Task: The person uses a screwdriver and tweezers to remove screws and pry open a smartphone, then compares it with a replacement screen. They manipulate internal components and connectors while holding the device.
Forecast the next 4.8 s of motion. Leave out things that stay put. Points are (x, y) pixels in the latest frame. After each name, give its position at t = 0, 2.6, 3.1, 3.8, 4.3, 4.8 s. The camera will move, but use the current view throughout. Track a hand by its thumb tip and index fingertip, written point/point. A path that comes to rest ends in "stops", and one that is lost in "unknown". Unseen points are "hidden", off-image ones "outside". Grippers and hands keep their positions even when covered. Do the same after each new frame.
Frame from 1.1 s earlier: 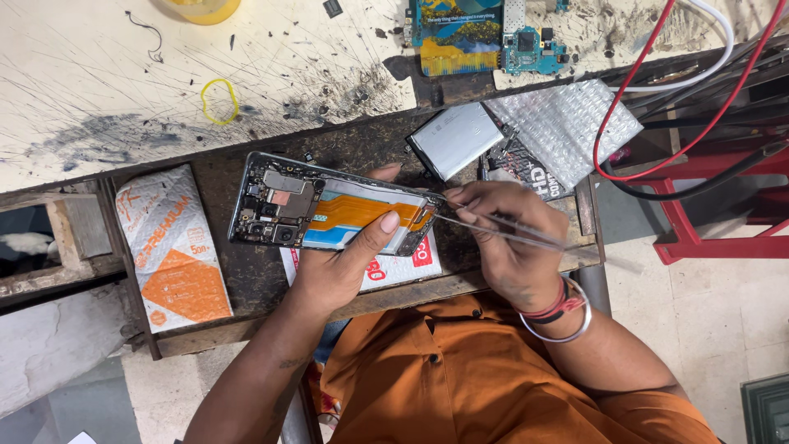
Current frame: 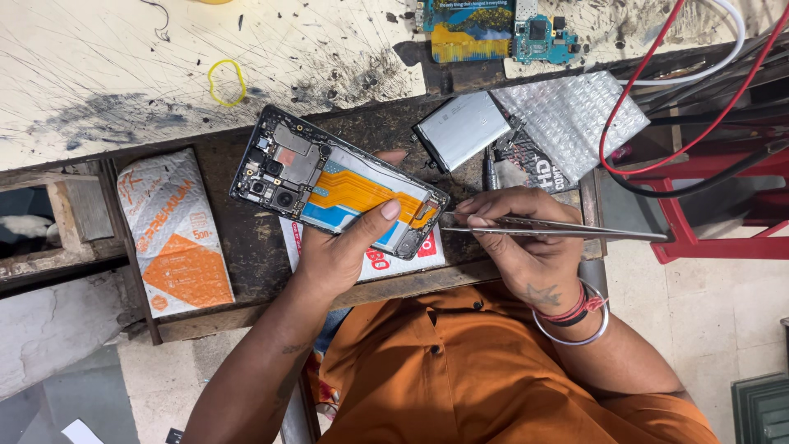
opened smartphone chassis: (335, 183) (465, 99) (439, 118) (354, 179) (321, 134) (322, 154)
dark metal tweezers: (555, 231) (430, 203) stops
long silver tweezers: hidden hidden hidden (691, 220) (529, 175) (550, 184)
left hand: (392, 207)/(390, 165) (520, 141)/(520, 88) (499, 153)/(499, 101) (417, 211)/(421, 163) (381, 175)/(395, 129) (377, 195)/(388, 152)

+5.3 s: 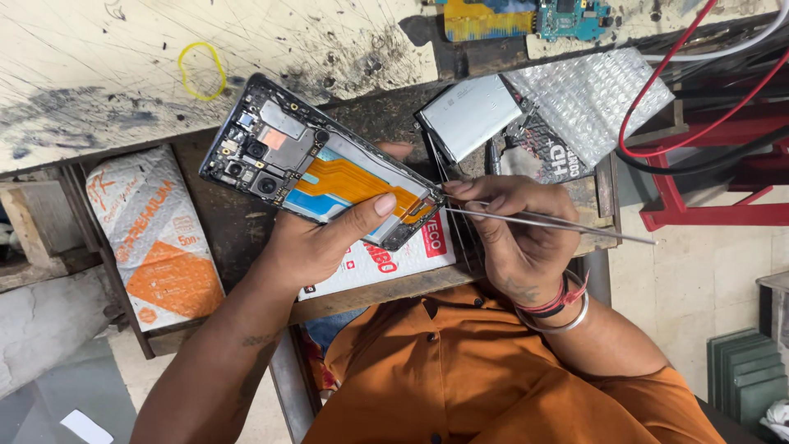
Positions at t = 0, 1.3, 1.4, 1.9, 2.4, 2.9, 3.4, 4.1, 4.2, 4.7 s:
opened smartphone chassis: (318, 164) (322, 173) (320, 173) (329, 177) (329, 181) (333, 186) (335, 189) (339, 190) (332, 187) (347, 177)
long silver tweezers: (549, 224) (503, 245) (533, 238) (530, 176) (538, 181) (516, 164) (529, 173) (505, 161) (515, 161) (519, 239)
left hand: (386, 203)/(395, 160) (389, 208)/(393, 162) (389, 209)/(393, 163) (392, 218)/(401, 173) (391, 220)/(402, 178) (394, 227)/(406, 189) (396, 228)/(408, 192) (397, 231)/(408, 192) (394, 228)/(406, 187) (404, 224)/(414, 156)
right hand: (478, 211)/(501, 204) (469, 217)/(483, 220) (470, 212)/(491, 213) (477, 201)/(495, 183) (477, 209)/(494, 190) (477, 207)/(483, 184) (474, 219)/(486, 197) (470, 209)/(475, 188) (475, 207)/(483, 185) (515, 235)/(508, 234)

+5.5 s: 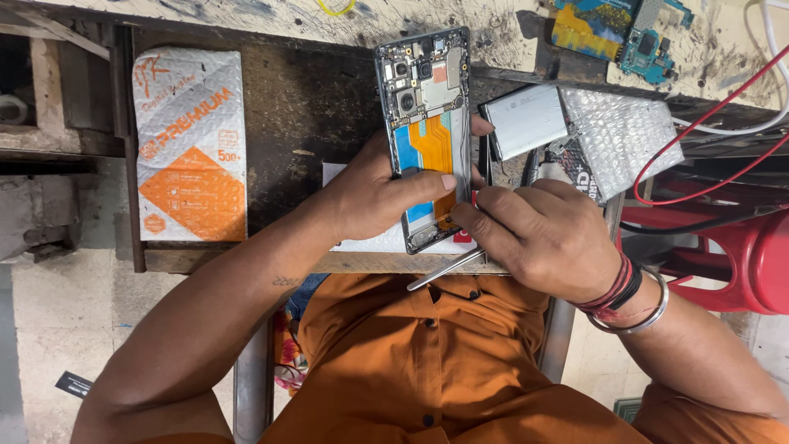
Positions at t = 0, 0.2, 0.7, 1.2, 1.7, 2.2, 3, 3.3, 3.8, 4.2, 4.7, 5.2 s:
opened smartphone chassis: (427, 139) (426, 138) (420, 119) (422, 111) (467, 90) (452, 87) (448, 97) (449, 98) (445, 101) stops
long silver tweezers: (456, 264) (442, 266) (425, 248) (459, 173) (536, 119) (645, 164) (599, 180) (592, 182) (590, 204) (577, 214) (558, 222) (537, 216)
left hand: (448, 181)/(478, 129) (448, 173)/(473, 132) (433, 141)/(465, 104) (443, 121)/(455, 104) (470, 178)/(475, 141) (474, 175)/(475, 154) (461, 175)/(462, 154) (456, 174)/(462, 155) (456, 179)/(461, 155) (458, 179)/(464, 157) stops
right hand: (490, 232)/(461, 206) (484, 229)/(459, 206) (472, 209)/(453, 180) (449, 174)/(454, 144) (476, 150)/(506, 140) (652, 164)/(581, 174) (526, 199)/(552, 180) (520, 193)/(544, 178) (518, 198)/(547, 189) (512, 202)/(536, 195) (512, 203)/(526, 203) (508, 204)/(523, 201)

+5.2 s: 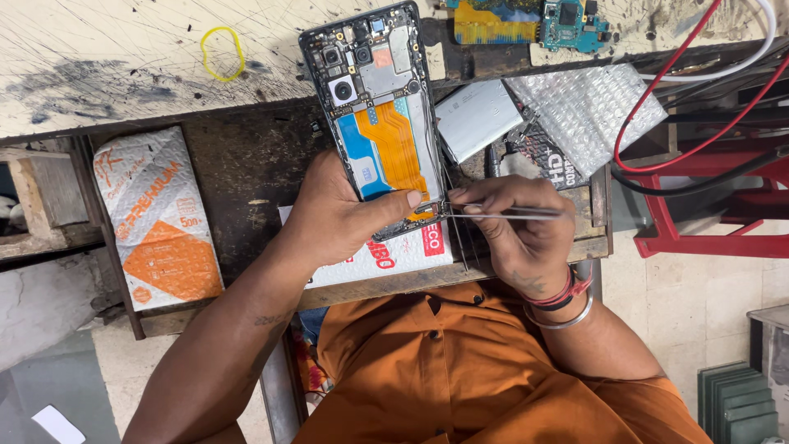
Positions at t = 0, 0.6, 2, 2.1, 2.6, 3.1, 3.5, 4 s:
long silver tweezers: (508, 216) (539, 185) (528, 174) (526, 174) (520, 174) (525, 166) stops
right hand: (475, 209)/(490, 202) (468, 206)/(486, 192) (470, 196)/(488, 182) (471, 195)/(488, 182) (471, 196)/(483, 181) (472, 191)/(487, 176) (477, 189)/(487, 173) (479, 190)/(486, 171)

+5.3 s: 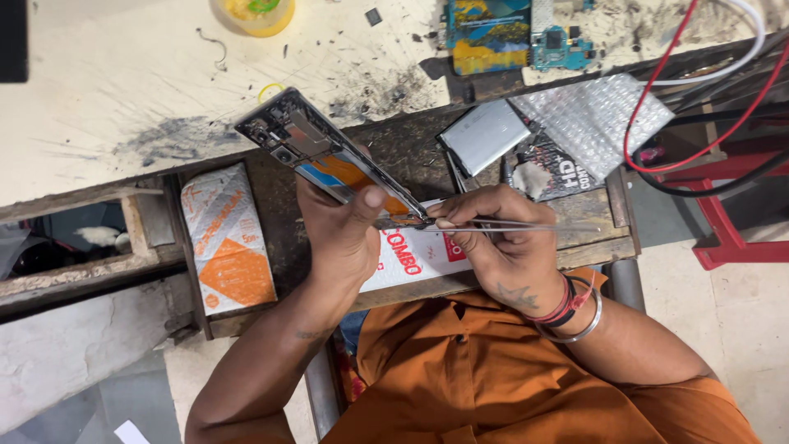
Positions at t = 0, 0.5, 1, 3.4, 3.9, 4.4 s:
opened smartphone chassis: (333, 158) (304, 183) (301, 188) (291, 141) (293, 146) (314, 170)
long silver tweezers: (499, 227) (483, 255) (497, 299) (429, 221) stops
left hand: (376, 193)/(335, 145) (374, 192)/(275, 142) (349, 189)/(271, 141) (260, 147)/(334, 75) (271, 155)/(322, 68) (302, 200)/(330, 90)
right hand: (454, 223)/(460, 218) (427, 238)/(436, 235) (428, 257)/(441, 255) unknown

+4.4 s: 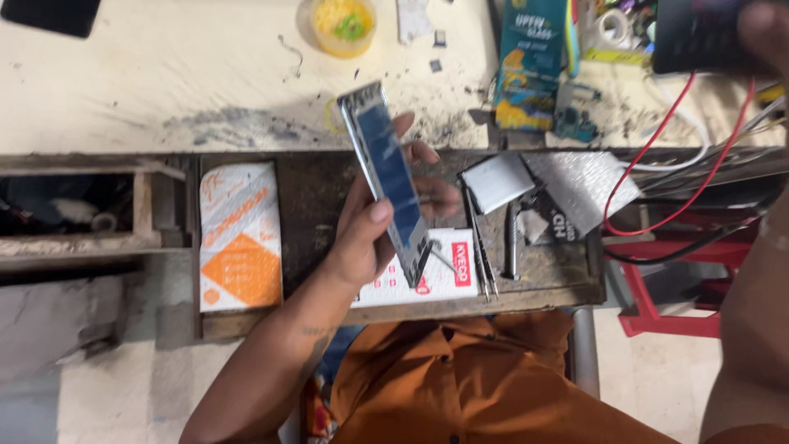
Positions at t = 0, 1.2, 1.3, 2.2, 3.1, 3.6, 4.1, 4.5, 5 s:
opened smartphone chassis: (386, 183) (392, 170) (395, 170) (430, 171) (431, 153) (430, 154) (428, 153) (415, 146) (422, 145)
black Meetoo replacement screen: (715, 35) (474, 179) (470, 179) (492, 163) (483, 147) (483, 146) stops
left hand: (387, 205)/(404, 119) (405, 222)/(416, 164) (409, 223)/(419, 162) (448, 220)/(404, 125) (443, 218)/(406, 119) (443, 215)/(404, 118) (441, 214)/(399, 116) (437, 212)/(384, 119) (434, 214)/(396, 114)
right hand: (711, 37)/(703, 0) (495, 253)/(493, 234) (493, 251)/(491, 232) (509, 230)/(506, 218) (503, 213)/(492, 196) (500, 211)/(488, 192) (502, 205)/(490, 189) (509, 202)/(497, 186) (498, 208)/(484, 187)

